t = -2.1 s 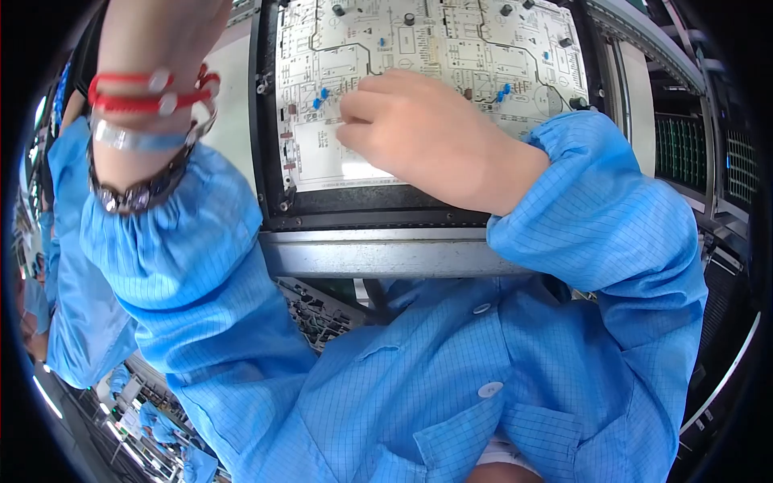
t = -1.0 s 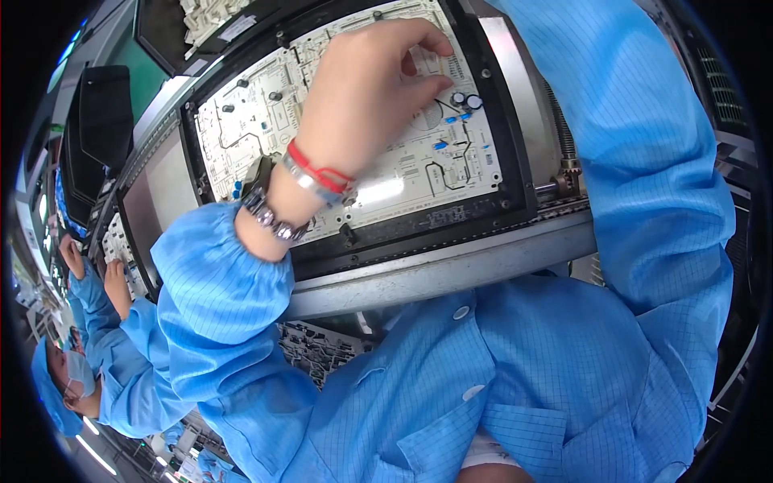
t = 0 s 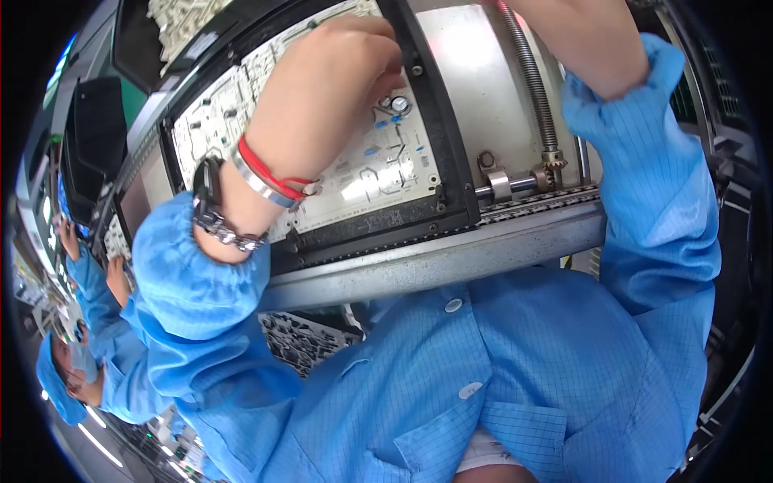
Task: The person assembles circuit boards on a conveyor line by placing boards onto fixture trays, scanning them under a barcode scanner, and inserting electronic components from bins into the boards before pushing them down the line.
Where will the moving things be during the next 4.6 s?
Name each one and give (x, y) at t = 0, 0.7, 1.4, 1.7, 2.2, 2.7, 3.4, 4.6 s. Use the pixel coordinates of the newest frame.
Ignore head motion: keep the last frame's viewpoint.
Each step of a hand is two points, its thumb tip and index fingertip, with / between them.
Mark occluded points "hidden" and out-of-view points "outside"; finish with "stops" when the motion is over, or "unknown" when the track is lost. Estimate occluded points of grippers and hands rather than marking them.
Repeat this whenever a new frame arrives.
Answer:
white circuit board: (302, 133) (302, 133) (302, 133) (262, 156) (255, 155) stops
black fixture tray: (308, 142) (308, 142) (256, 198) (259, 176) (260, 162) stops
black fixture tray: (302, 341) (302, 341) (313, 334) (310, 333) (351, 360) (407, 397) (563, 106) (588, 52)
left hand: (386, 73)/(395, 56) (155, 332)/(154, 317) (252, 337)/(243, 331) (246, 330)/(238, 327) (279, 368)/(273, 375) outside (507, 84)/(521, 74) (494, 34)/(505, 42)
right hand: outside (343, 167)/(328, 163) (363, 95)/(297, 53) (378, 75)/(391, 16) (442, 130)/(417, 54) (545, 400)/(509, 365) (692, 90)/(674, 96) unknown

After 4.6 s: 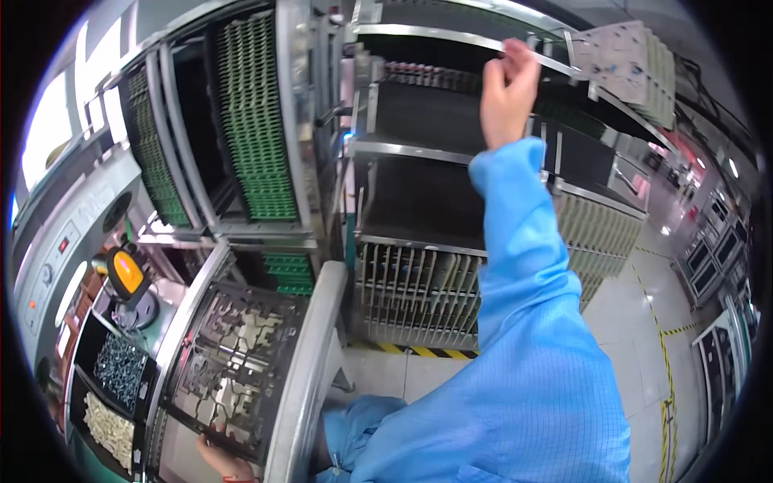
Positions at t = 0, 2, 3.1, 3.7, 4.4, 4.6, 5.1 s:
black fixture tray: (232, 362) (233, 374) (251, 389) (244, 390) (243, 393) stops
white circuit board: hidden hidden (197, 288) (192, 280) (207, 282) (213, 280) (221, 277)
left hand: (199, 432)/(207, 426) (198, 441)/(209, 432) (222, 458)/(230, 443) (223, 460)/(228, 444) (221, 461)/(225, 448) (223, 463)/(226, 451) (223, 466)/(225, 456)

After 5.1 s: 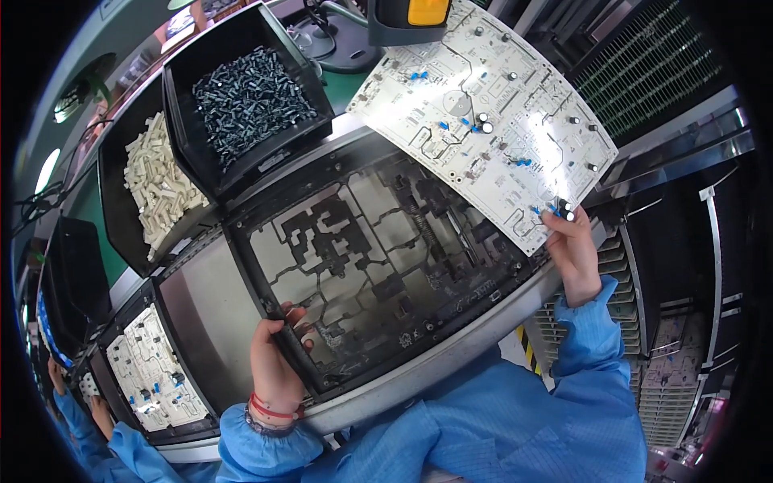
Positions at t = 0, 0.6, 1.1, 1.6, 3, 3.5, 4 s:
black fixture tray: (377, 260) (373, 276) (369, 283) (349, 308) (358, 290) (378, 274) (381, 253)
white circuit board: (489, 127) (500, 150) (501, 163) (484, 190) (493, 179) (500, 157) (501, 87)
left hand: (279, 322)/(289, 305) (274, 332)/(291, 315) (244, 319)/(278, 309) (215, 313)/(244, 297) (220, 316)/(242, 296) (239, 308)/(265, 282) (246, 305)/(271, 286)
right hand: (545, 215)/(548, 186) (558, 239)/(561, 207) (564, 253)/(562, 224) (561, 258)/(552, 229) (569, 248)/(565, 229) (566, 229)/(559, 210) (528, 156)/(509, 140)

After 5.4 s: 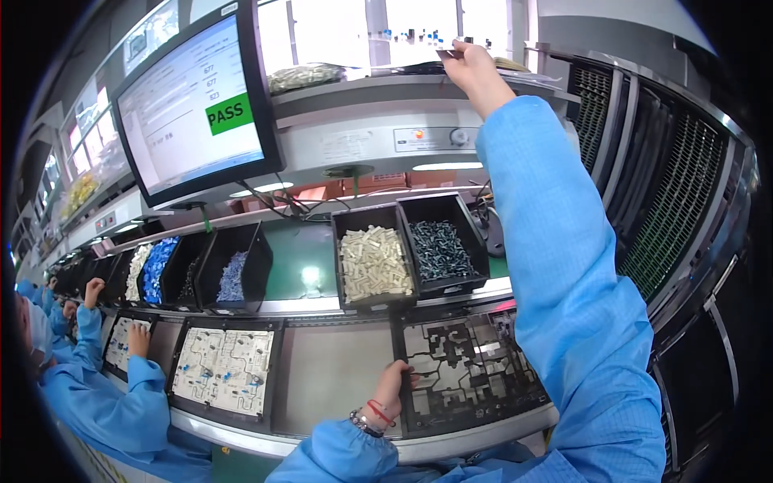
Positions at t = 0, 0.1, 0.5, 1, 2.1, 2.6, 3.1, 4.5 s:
black fixture tray: (469, 365) (467, 366) (469, 366) (465, 357) (469, 356) (444, 346) (456, 366) (498, 358)
white circuit board: (405, 51) (399, 60) (390, 68) hidden hidden hidden hidden hidden
white circuit board: hidden hidden hidden hidden hidden hidden (711, 315) (553, 282)
left hand: (404, 365)/(407, 366) (406, 366)/(408, 366) (400, 364)/(404, 367) (386, 353)/(394, 353) (402, 340)/(408, 338) (358, 313)/(368, 316) (355, 324)/(363, 329) (399, 343)/(411, 347)
right hand: (452, 39)/(447, 37) (444, 44)/(441, 40) (437, 53)/(432, 66) (686, 103)/(680, 99) unknown

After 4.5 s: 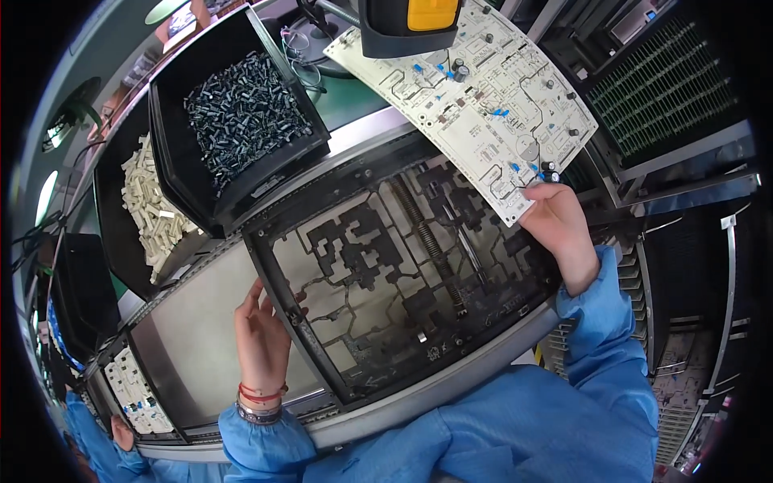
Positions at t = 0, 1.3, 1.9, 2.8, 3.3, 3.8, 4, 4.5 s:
black fixture tray: (401, 266) (373, 284) stops
white circuit board: (473, 103) (540, 108) (428, 221) (401, 239) (387, 270) (374, 273) stops
left hand: (243, 296)/(270, 279) (228, 357)/(188, 305) unknown
right hand: (528, 190)/(501, 159) (609, 206)/(599, 175) (558, 222)/(540, 187) (508, 251)/(493, 215) (458, 354)/(438, 353) (513, 301)/(484, 284) (522, 311)/(493, 290) (519, 268)/(504, 273)

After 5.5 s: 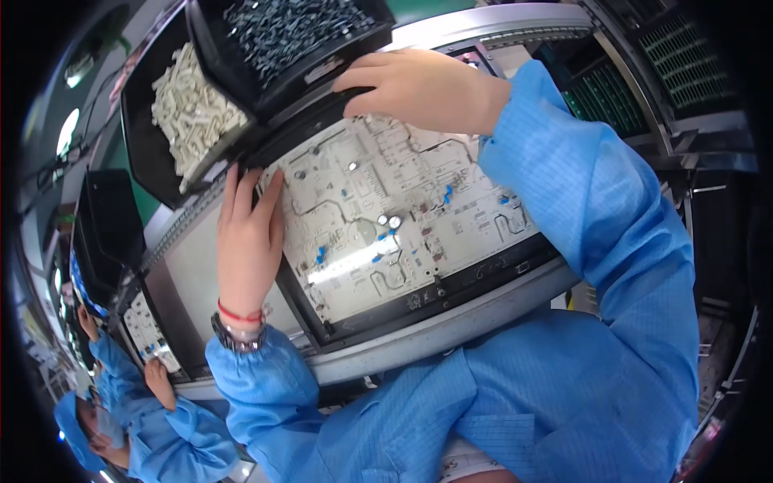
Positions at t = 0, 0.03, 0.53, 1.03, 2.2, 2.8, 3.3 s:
left hand: (268, 212)/(277, 178) (272, 213)/(282, 178) (444, 150)/(446, 96) (424, 160)/(420, 131) (213, 208)/(220, 188) (254, 242)/(256, 221) (270, 239)/(270, 212)
right hand: (384, 106)/(358, 100) (396, 98)/(368, 86) (472, 62)/(471, 54) (457, 59)/(444, 58) (365, 109)/(349, 111) (349, 272)/(330, 282) (351, 274)/(329, 279)

